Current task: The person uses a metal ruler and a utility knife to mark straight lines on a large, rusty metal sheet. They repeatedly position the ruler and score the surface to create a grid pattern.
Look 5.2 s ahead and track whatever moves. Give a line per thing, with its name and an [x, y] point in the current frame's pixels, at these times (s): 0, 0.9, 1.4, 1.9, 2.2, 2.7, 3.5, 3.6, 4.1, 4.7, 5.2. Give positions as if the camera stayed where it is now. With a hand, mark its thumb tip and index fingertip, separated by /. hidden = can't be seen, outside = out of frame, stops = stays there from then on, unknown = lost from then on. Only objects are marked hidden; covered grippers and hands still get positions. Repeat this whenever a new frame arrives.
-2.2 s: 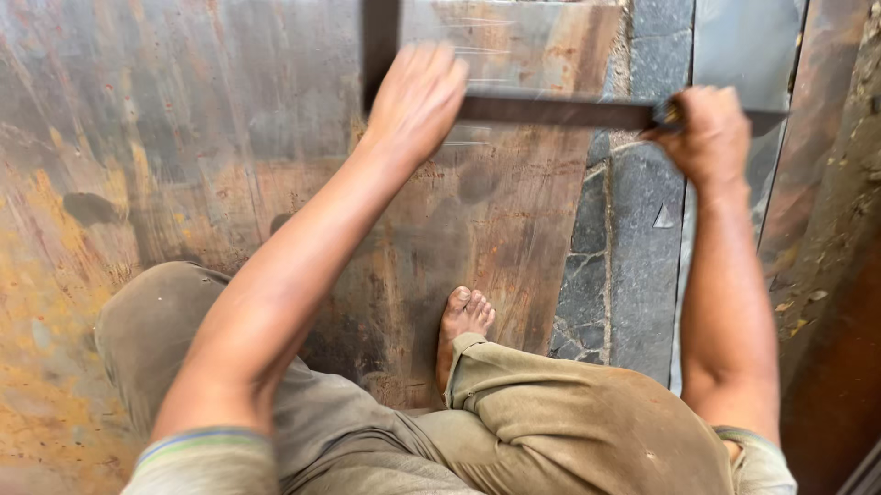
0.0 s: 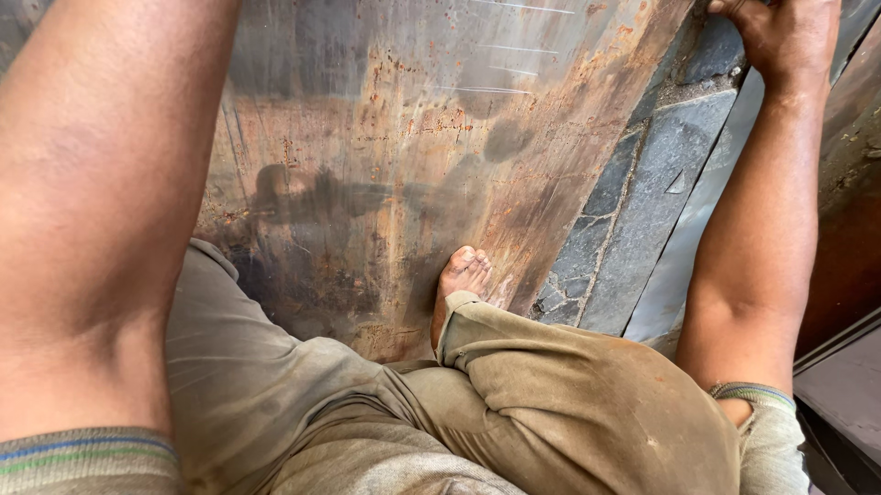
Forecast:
small utility knife: hidden hidden hidden hidden [637, 1] [639, 6] [643, 14] [660, 5] [653, 2] outside outside

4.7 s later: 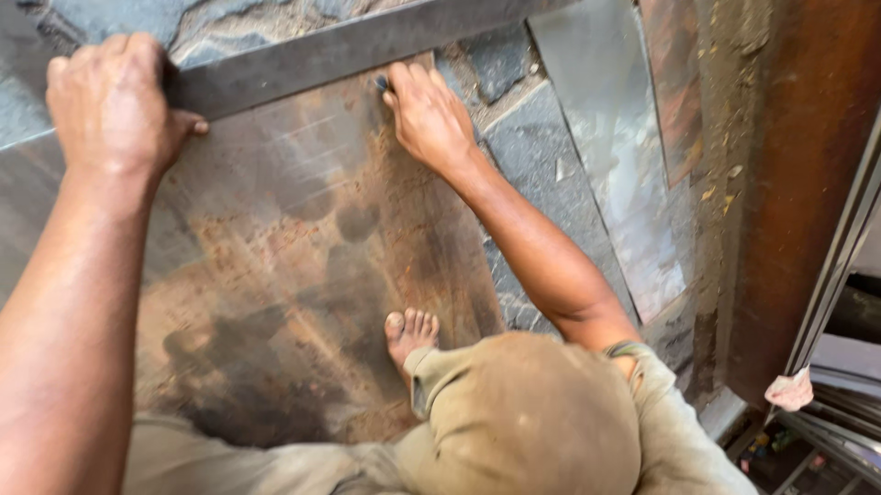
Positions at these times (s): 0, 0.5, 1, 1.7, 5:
L-shaped metal square ruler: [317, 59] [338, 63] [60, 310] [55, 342] [84, 324]
small utility knife: [384, 85] [455, 18] [243, 233] [189, 261] hidden
left hand: [213, 129]/[158, 78] [193, 80]/[188, 74] outside outside outside
right hand: [388, 102]/[396, 93] [456, 69]/[466, 40] [254, 248]/[249, 217] [204, 269]/[189, 251] [232, 282]/[256, 269]

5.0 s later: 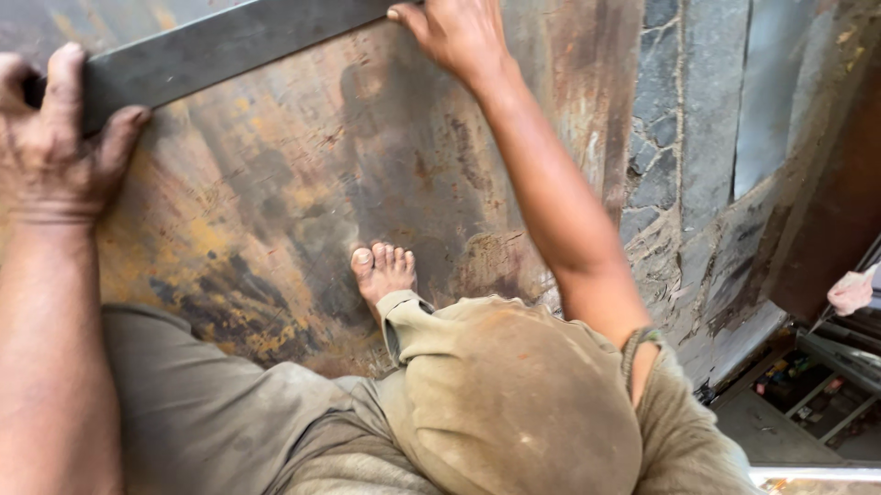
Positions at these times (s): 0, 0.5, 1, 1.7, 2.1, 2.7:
L-shaped metal square ruler: [248, 39] [266, 27] [265, 38] [267, 30] [257, 34] [238, 42]
small utility knife: hidden [386, 35] [382, 34] [378, 31] [349, 149] [144, 139]
left hand: [126, 137]/[70, 83] [139, 118]/[72, 64] [142, 122]/[78, 68] [120, 137]/[65, 86] [119, 133]/[60, 81] [91, 119]/[55, 69]
right hand: [398, 15]/[423, 4] [385, 50]/[391, 30] [379, 44]/[386, 30] [385, 40]/[390, 25] [351, 133]/[354, 125] [168, 148]/[142, 125]

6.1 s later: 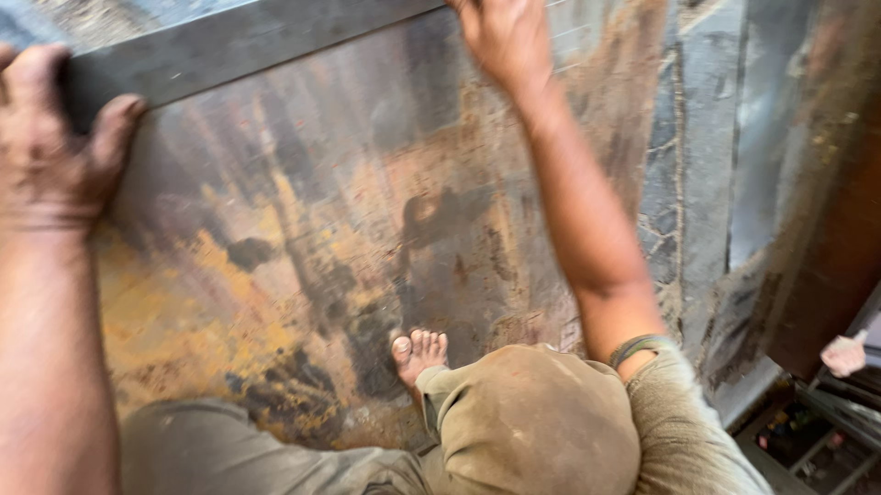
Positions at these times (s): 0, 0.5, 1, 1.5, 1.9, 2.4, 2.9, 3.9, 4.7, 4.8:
L-shaped metal square ruler: [262, 34] [271, 31] [269, 32] [257, 27] [293, 26] [287, 32] [280, 36] [293, 33] [126, 6] outside
small utility knife: hidden [409, 39] [421, 105] [392, 39] [260, 134] [142, 137] [250, 135] [157, 206] [290, 201] [284, 194]
left hand: [114, 132]/[60, 82] [113, 146]/[101, 123] [109, 128]/[75, 97] [108, 130]/[55, 80] [119, 124]/[47, 81] [70, 104]/[41, 73] [77, 105]/[41, 66] [74, 102]/[37, 65] outside outside
right hand: outside [405, 57]/[414, 32] [428, 71]/[418, 68] [406, 66]/[406, 56] [270, 152]/[266, 117] [162, 152]/[137, 119] [173, 156]/[163, 149] [174, 218]/[179, 208] [286, 234]/[268, 182] [286, 230]/[269, 179]

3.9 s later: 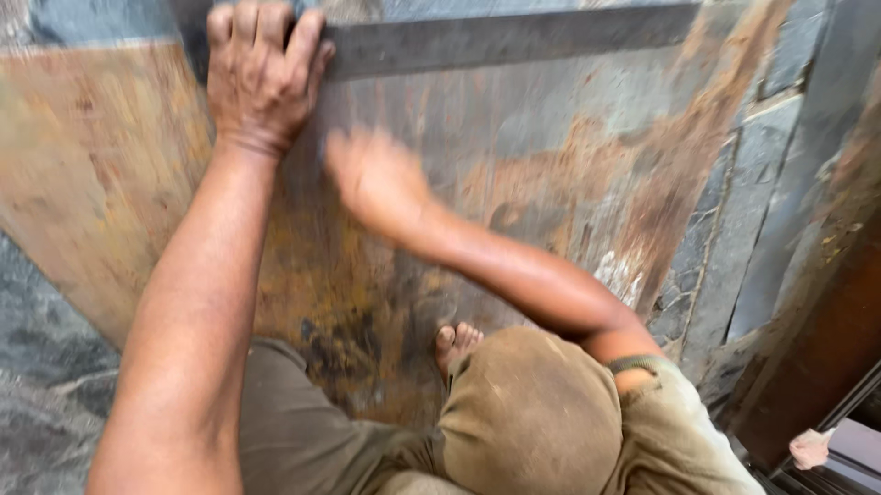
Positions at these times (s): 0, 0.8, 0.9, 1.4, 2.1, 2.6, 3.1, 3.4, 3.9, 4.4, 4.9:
L-shaped metal square ruler: [475, 40] outside outside outside stops
small utility knife: [330, 151] [430, 174] [425, 168] [417, 162] [394, 133] [389, 141] hidden hidden hidden hidden hidden
left hand: [313, 51]/[306, 16] [199, 48]/outside [72, 12]/outside [159, 413]/[91, 422] [150, 24]/outside outside [173, 4]/outside [188, 34]/outside [164, 2]/outside [172, 4]/outside [87, 169]/[15, 210]
right hand: [342, 164]/[344, 157] [412, 202]/[421, 154] [411, 199]/[419, 151] [413, 193]/[419, 149] [394, 108]/[382, 67] [381, 122]/[380, 80] outside outside outside outside outside

